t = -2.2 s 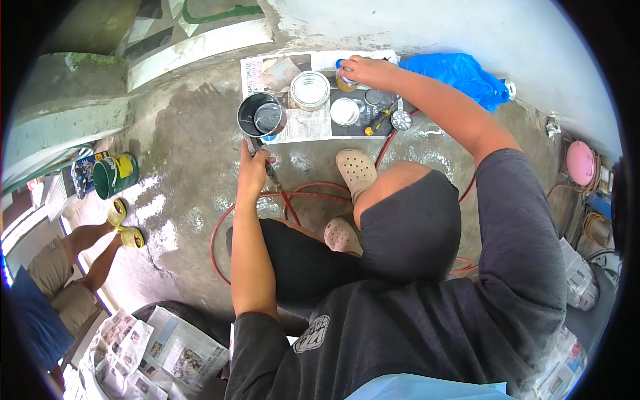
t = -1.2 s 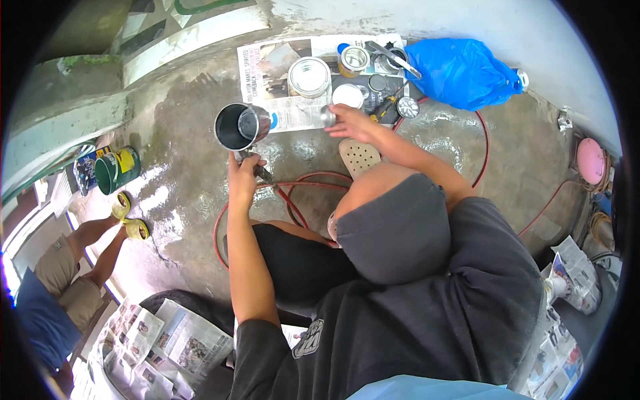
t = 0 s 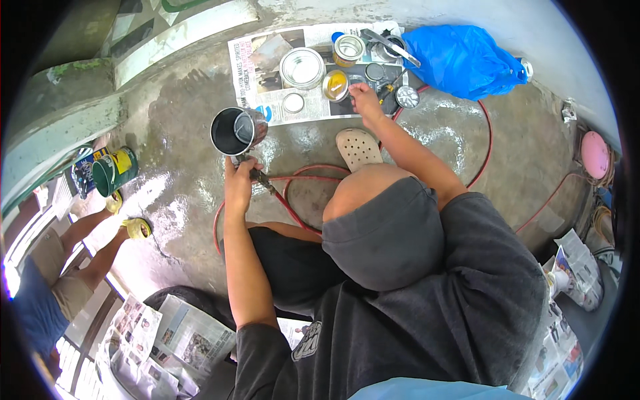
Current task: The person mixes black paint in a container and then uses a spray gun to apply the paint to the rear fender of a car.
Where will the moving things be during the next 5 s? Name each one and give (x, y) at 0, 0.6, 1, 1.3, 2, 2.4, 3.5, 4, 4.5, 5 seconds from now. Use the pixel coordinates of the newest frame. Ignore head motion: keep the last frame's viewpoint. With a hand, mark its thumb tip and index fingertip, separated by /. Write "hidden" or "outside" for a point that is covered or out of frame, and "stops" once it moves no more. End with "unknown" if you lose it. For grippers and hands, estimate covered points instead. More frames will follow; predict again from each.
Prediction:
metal spray gun with paint cup: (240, 143) (242, 136) (244, 138) (248, 136) (269, 102) (283, 87) (285, 82) (281, 82) (284, 77) (293, 69)
small yellow and blue tin can: (348, 51) (348, 51) (348, 51) (348, 50) (350, 55) (322, 60) (285, 63) (273, 72) (271, 69) (282, 56)
red air hose: (284, 180) (282, 183) (285, 182) (284, 181) (269, 187) (235, 199) (219, 213) (212, 219) stops
left hand: (250, 160)/(247, 154) (252, 160)/(246, 150) (255, 160)/(248, 151) (256, 160)/(250, 149) (262, 139)/(242, 119) (272, 129)/(251, 107) (274, 126)/(255, 105) (273, 126)/(255, 105) (274, 118)/(258, 99) (282, 113)/(267, 94)
right hand: (348, 89)/(347, 92) (309, 91)/(305, 87) (307, 90)/(304, 80) (342, 61)/(371, 38) (347, 77)/(357, 30) (343, 81)/(318, 20) (339, 62)/(272, 17) (337, 63)/(258, 22) (344, 57)/(256, 17) (353, 47)/outside

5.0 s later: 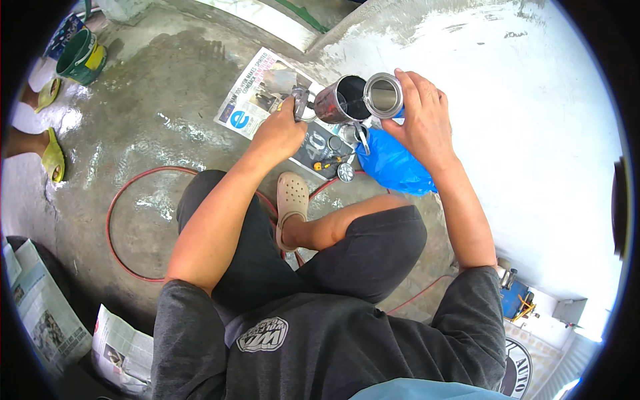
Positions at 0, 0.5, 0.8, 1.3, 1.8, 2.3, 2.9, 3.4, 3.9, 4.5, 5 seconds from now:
metal spray gun with paint cup: (328, 102) (294, 103) (251, 110) (227, 110) (206, 114) (199, 127) (211, 124) (230, 121) (235, 118) (254, 87) (239, 78)
small yellow and blue tin can: (385, 96) (364, 112) (334, 116) (327, 118) stops
small round tin lid: (267, 128) (267, 128) (267, 128) (267, 128) (267, 128) (262, 127) (309, 143) (335, 115) stops
flat metal stirring stick: (362, 139) (362, 139) (362, 139) (362, 139) (362, 139) (362, 139) (362, 139) (362, 139) (360, 134) (344, 54) (286, 60)
red air hose: (160, 169) (243, 181) (232, 182) (234, 183) (233, 182) (229, 181) (231, 180) (237, 180) (239, 182) (140, 176) (142, 177)
left hand: (299, 123)/(289, 103) (268, 127)/(259, 107) (238, 135)/(227, 112) (224, 132)/(206, 113) (209, 138)/(194, 122) (203, 150)/(190, 137) (212, 147)/(203, 134) (228, 145)/(220, 134) (230, 141)/(219, 126) (237, 116)/(220, 96) (222, 109)/(197, 86)
right hand: (389, 117)/(398, 71) (348, 122)/(368, 103) (321, 119)/(343, 113) (343, 141)/(356, 139) (323, 152)/(330, 145) (261, 137)/(258, 125) (299, 148)/(310, 138) (343, 127)/(354, 125) (367, 149)/(368, 146) (375, 60)/(373, 57) (300, 64)/(304, 61)

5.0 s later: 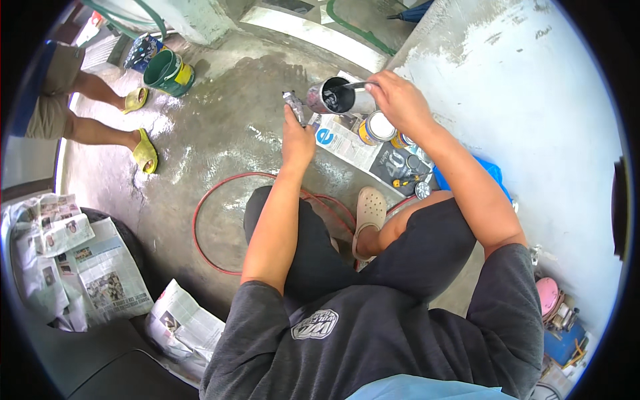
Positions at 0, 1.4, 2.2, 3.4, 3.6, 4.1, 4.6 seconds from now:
metal spray gun with paint cup: (320, 100) (326, 96) (322, 93) (305, 100) (308, 101) (299, 99) (297, 97)
flat metal stirring stick: (355, 86) (360, 88) (354, 80) (334, 96) (333, 87) stops
red air hose: (235, 177) (190, 220) (191, 213) (235, 177) (245, 176) (290, 183) (289, 182)
left hand: (308, 126)/(284, 106) (317, 127)/(292, 109) (314, 122)/(284, 108) (293, 126)/(272, 117) (293, 127)/(276, 119) (287, 127)/(277, 123) (284, 124)/(273, 121)
right hand: (367, 89)/(371, 86) (371, 79)/(367, 76) (365, 78)/(365, 79) (347, 94)/(350, 93) (353, 87)/(354, 82) stops

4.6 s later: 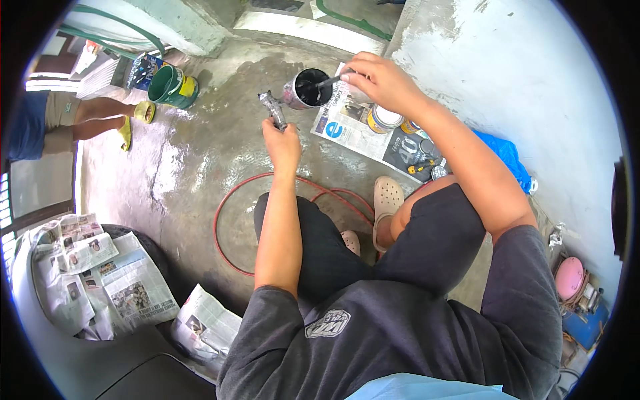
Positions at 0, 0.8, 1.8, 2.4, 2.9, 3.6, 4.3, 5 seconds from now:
metal spray gun with paint cup: (296, 95) (301, 98) (305, 113) (306, 111) (308, 112) (310, 112) stops
flat metal stirring stick: (329, 82) (329, 86) (338, 111) (341, 102) (341, 104) (343, 94) (345, 109) (347, 96)
left hand: (287, 124)/(276, 122) (293, 129)/(282, 125) (291, 139)/(281, 134) (293, 138)/(283, 134) (294, 137)/(284, 133) (296, 137)/(286, 133) stops
right hand: (344, 78)/(343, 73) (346, 84)/(340, 75) (356, 113)/(350, 106) (361, 106)/(355, 99) (360, 106)/(354, 98) (362, 103)/(356, 93) (360, 111)/(352, 102) (367, 95)/(359, 86)

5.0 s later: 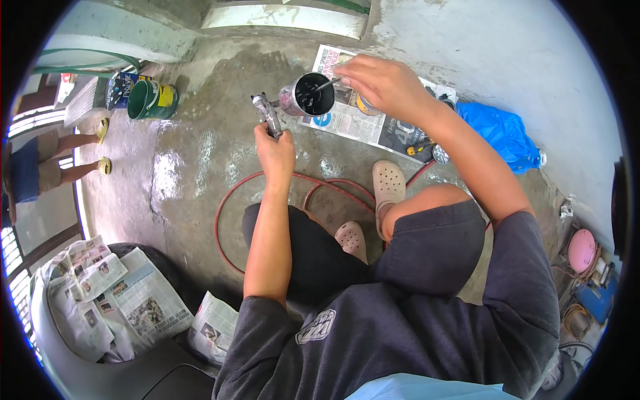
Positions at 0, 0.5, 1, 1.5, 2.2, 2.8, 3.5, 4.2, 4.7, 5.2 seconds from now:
metal spray gun with paint cup: (295, 101) (306, 100) (322, 108) (320, 108) (311, 109) (292, 114) (291, 112) (297, 110) (286, 86) (162, 64)
flat metal stirring stick: (327, 85) (349, 89) (350, 65) (348, 62) (354, 91) (438, 110) (448, 111) (448, 111) hidden hidden
round paint-stained spray cup lid: (441, 154) (441, 154) (441, 154) (441, 154) (441, 154) (441, 154) (441, 154) (439, 157) (268, 46) hidden
red air hose: (303, 177) (308, 181) (309, 184) (309, 185) (318, 179) (322, 180) (327, 179) (318, 174) (265, 195) (104, 266)
left hand: (284, 133)/(271, 128) (294, 131)/(284, 127) (314, 134)/(316, 133) (313, 134)/(316, 134) (306, 138)/(304, 135) (295, 138)/(292, 132) (292, 138)/(291, 132) (295, 134)/(295, 130) (271, 128)/(269, 126) (143, 149)/(164, 127)
right hand: (348, 82)/(338, 72) (382, 78)/(372, 78) (403, 49)/(388, 47) (396, 47)/(382, 44) (392, 82)/(382, 80) (456, 132)/(452, 128) (461, 132)/(457, 136) (430, 160)/(445, 144) (298, 84)/(303, 38) unknown

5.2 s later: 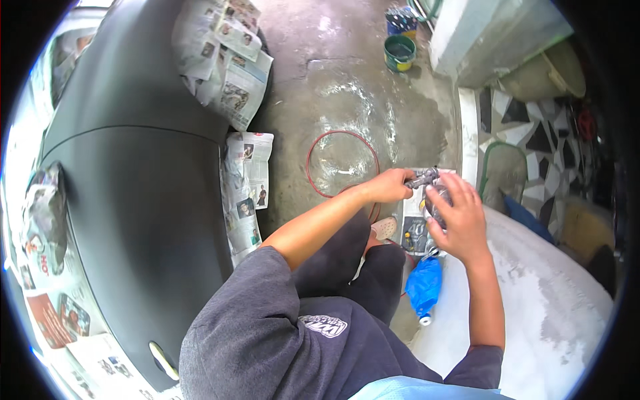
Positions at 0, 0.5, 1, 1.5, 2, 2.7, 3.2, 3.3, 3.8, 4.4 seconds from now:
metal spray gun with paint cup: (430, 188) (400, 92) (319, 44) (274, 67) (276, 121) (280, 190) (283, 188) (283, 188) (279, 184) (274, 178)
round paint-stained spray cup lid: (439, 200) (393, 70) (329, 32) (266, 45) (260, 110) (264, 194) (268, 193) (268, 191) (265, 187) (261, 179)
red air hose: (342, 132) (308, 113) (279, 138) (280, 204) (296, 211) (302, 240) (304, 244) (303, 244) (301, 242) (282, 227)
left hand: (410, 191)/(413, 182) (389, 117)/(385, 109) (318, 58)/(308, 62) (300, 102)/(302, 102) (305, 138)/(307, 145) (283, 180)/(291, 196) (287, 179)/(294, 194) (288, 178)/(294, 194) (286, 174)/(290, 192) (280, 165)/(284, 180)
right hand: (432, 215)/(438, 193) (383, 90)/(380, 67) (329, 74)/(324, 53) (279, 91)/(283, 89) (290, 136)/(297, 134) (300, 187)/(297, 182) (304, 184)/(299, 181) (303, 184)/(299, 180) (300, 181)/(296, 177) (296, 175)/(293, 171)

